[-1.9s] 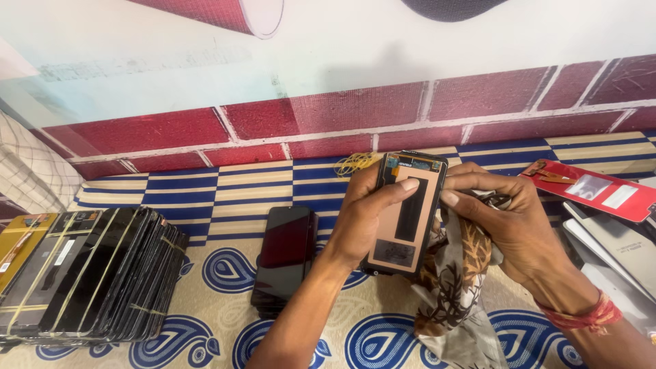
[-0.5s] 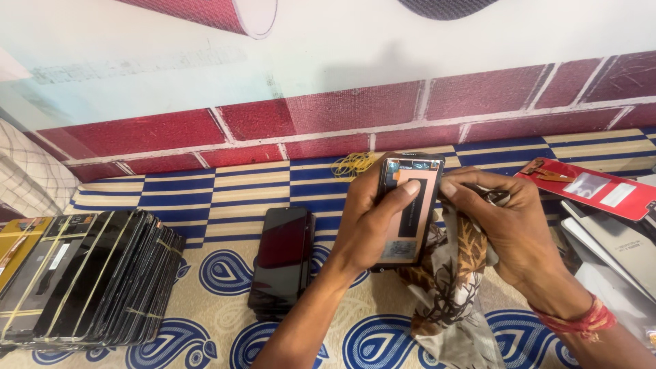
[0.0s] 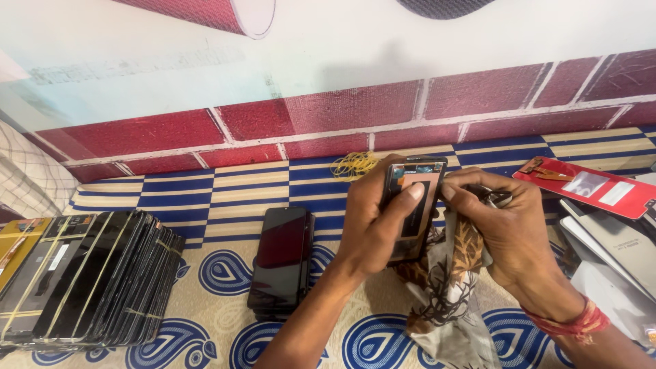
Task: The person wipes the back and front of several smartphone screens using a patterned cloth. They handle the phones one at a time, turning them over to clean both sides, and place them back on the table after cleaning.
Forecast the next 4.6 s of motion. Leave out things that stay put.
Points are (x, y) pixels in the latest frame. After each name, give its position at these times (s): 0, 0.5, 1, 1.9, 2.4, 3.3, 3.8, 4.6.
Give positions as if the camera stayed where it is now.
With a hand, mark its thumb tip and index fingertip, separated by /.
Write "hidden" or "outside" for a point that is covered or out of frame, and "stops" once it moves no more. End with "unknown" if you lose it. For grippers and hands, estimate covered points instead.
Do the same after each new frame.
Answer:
phone screen with copper-colored back: (412, 211) (422, 199) (414, 216) (406, 210) (402, 209) (410, 211) (413, 213) (401, 209)
left hand: (417, 190)/(426, 181) (427, 196)/(437, 180) (419, 192)/(434, 182) (406, 179)/(421, 172) (401, 177)/(416, 172) (419, 187)/(417, 201) (416, 187)/(427, 186) (404, 176)/(417, 171)
right hand: (448, 190)/(442, 185) (449, 197)/(445, 194) (452, 195)/(448, 192) (468, 176)/(451, 183) (446, 188)/(431, 185) (448, 201)/(442, 195) (454, 200)/(448, 197) (441, 198)/(427, 197)

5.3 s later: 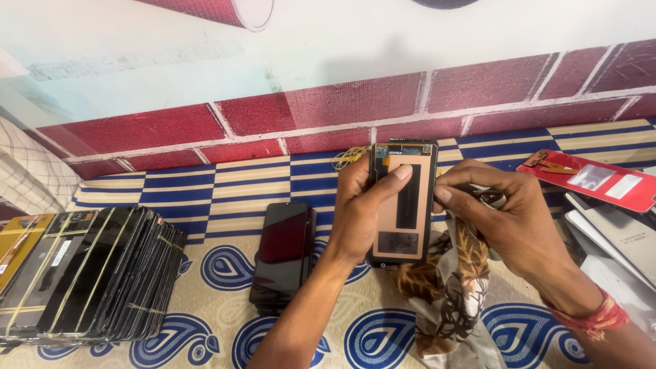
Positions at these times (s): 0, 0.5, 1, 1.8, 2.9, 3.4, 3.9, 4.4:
phone screen with copper-colored back: (402, 203) (405, 206) (413, 209) (414, 211) (401, 204) (405, 206) (401, 205) (415, 213)
brown and grey patterned cloth: (451, 282) (455, 283) (454, 285) (454, 290) (452, 281) (453, 283) (456, 279) (462, 270)
left hand: (404, 172)/(417, 168) (412, 175)/(423, 174) (421, 179)/(429, 183) (425, 181)/(426, 191) (405, 170)/(423, 165) (410, 172)/(423, 167) (409, 173)/(422, 168) (429, 192)/(431, 198)
right hand: (442, 195)/(430, 190) (444, 197)/(437, 195) (450, 202)/(443, 198) (450, 203)/(447, 194) (451, 189)/(434, 194) (441, 192)/(435, 190) (457, 180)/(462, 184) (467, 169)/(456, 156)

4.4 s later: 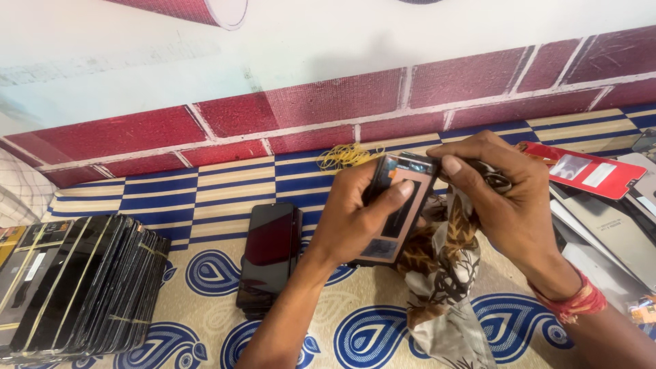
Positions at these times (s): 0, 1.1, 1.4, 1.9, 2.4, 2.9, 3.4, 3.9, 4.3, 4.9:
phone screen with copper-colored back: (397, 209) (409, 210) (411, 197) (412, 193) (412, 192) (414, 193) (411, 193) (403, 212) stops
left hand: (410, 188)/(412, 194) (420, 201)/(422, 194) (413, 207)/(414, 208) (406, 210)/(412, 204) (406, 208)/(410, 203) (405, 210)/(416, 198) (405, 206)/(409, 200) (413, 197)/(402, 203) (413, 199)/(410, 205) (419, 201)/(418, 200)
right hand: (447, 164)/(436, 152) (447, 180)/(443, 167) (436, 184)/(439, 169) (434, 190)/(435, 169) (433, 191)/(434, 169) (434, 184)/(436, 165) (439, 177)/(436, 166) (441, 170)/(431, 167) (442, 182)/(435, 165) (437, 179)/(438, 166)

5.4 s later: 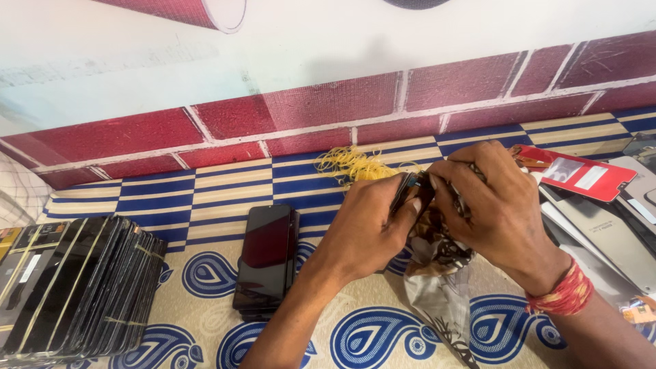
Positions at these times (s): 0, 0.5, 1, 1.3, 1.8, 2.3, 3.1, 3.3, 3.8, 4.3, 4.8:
phone screen with copper-colored back: (409, 200) (409, 197) (408, 196) (406, 195) (405, 195) (406, 193) (410, 196) (409, 195) (409, 191) (419, 192) (399, 210)
left hand: (416, 201)/(416, 207) (411, 205)/(405, 208) (411, 201)/(408, 205) (408, 199)/(406, 200) (406, 201)/(403, 201) (406, 203)/(407, 197) (412, 197)/(407, 206) (410, 196)/(408, 199) (407, 199)/(406, 199) (406, 204)/(416, 185) (413, 182)/(416, 187)
right hand: (438, 180)/(436, 168) (437, 175)/(436, 163) (436, 170)/(433, 164) (429, 177)/(428, 164) (429, 179)/(427, 164) (435, 180)/(432, 163) (435, 171)/(428, 170) (438, 167)/(428, 164) (437, 183)/(434, 165) (439, 183)/(440, 165) (460, 161)/(451, 169)

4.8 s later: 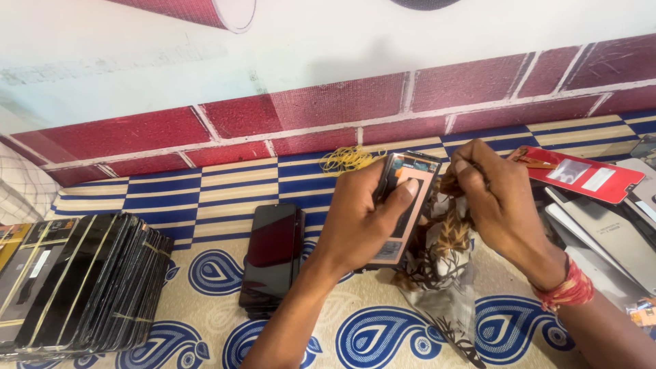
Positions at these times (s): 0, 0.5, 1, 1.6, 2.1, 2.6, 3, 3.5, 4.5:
phone screen with copper-colored back: (402, 210) (384, 201) (376, 183) (381, 172) (379, 174) (364, 210) (321, 207) (269, 239) (275, 259)
brown and grey patterned cloth: (441, 258) (440, 260) (439, 271) (436, 266) (435, 266) (431, 267) (432, 271) stops
left hand: (416, 182)/(418, 187) (401, 176)/(408, 174) (373, 157)/(383, 167) (362, 171)/(362, 185) (314, 133)/(350, 158) (356, 192)/(358, 177) (316, 192)/(320, 182) (254, 219)/(250, 208) (306, 231)/(251, 200)
right hand: (462, 162)/(453, 170) (428, 180)/(416, 195) (409, 212)/(410, 223) (421, 192)/(413, 186) (420, 191)/(412, 184) (412, 201)/(402, 180) (397, 222)/(386, 195) (396, 227)/(382, 204) (386, 273)/(375, 205)

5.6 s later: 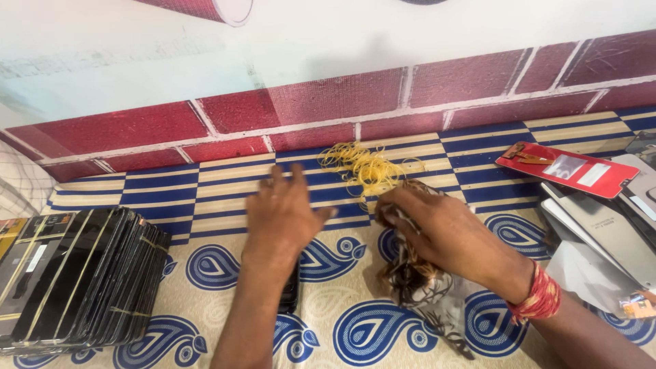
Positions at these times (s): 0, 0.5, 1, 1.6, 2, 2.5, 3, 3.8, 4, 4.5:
brown and grey patterned cloth: (420, 269) (416, 248) (447, 234) (444, 242) (424, 240) (409, 245) (409, 249) (408, 257) (412, 238) (404, 233)
phone screen with red back: (567, 169) (567, 169) (567, 169) (572, 170) (542, 122) (451, 109) (436, 116) (393, 162) (388, 167) (381, 156)
left hand: (337, 214)/(295, 162) (417, 204)/(424, 165) (467, 209)/(469, 158) (459, 219)/(452, 175) (429, 209)/(424, 198) (413, 182)/(401, 171) (380, 159)/(361, 114) (362, 151)/(365, 148) (366, 150)/(370, 145) (382, 164)/(382, 142)
right hand: (393, 221)/(384, 204) (445, 157)/(429, 166) (510, 152)/(511, 144) (518, 163)/(514, 153) (501, 146)/(496, 123) (406, 209)/(413, 144) (418, 203)/(411, 153) (422, 198)/(402, 176) (452, 177)/(447, 150) (434, 204)/(401, 167)

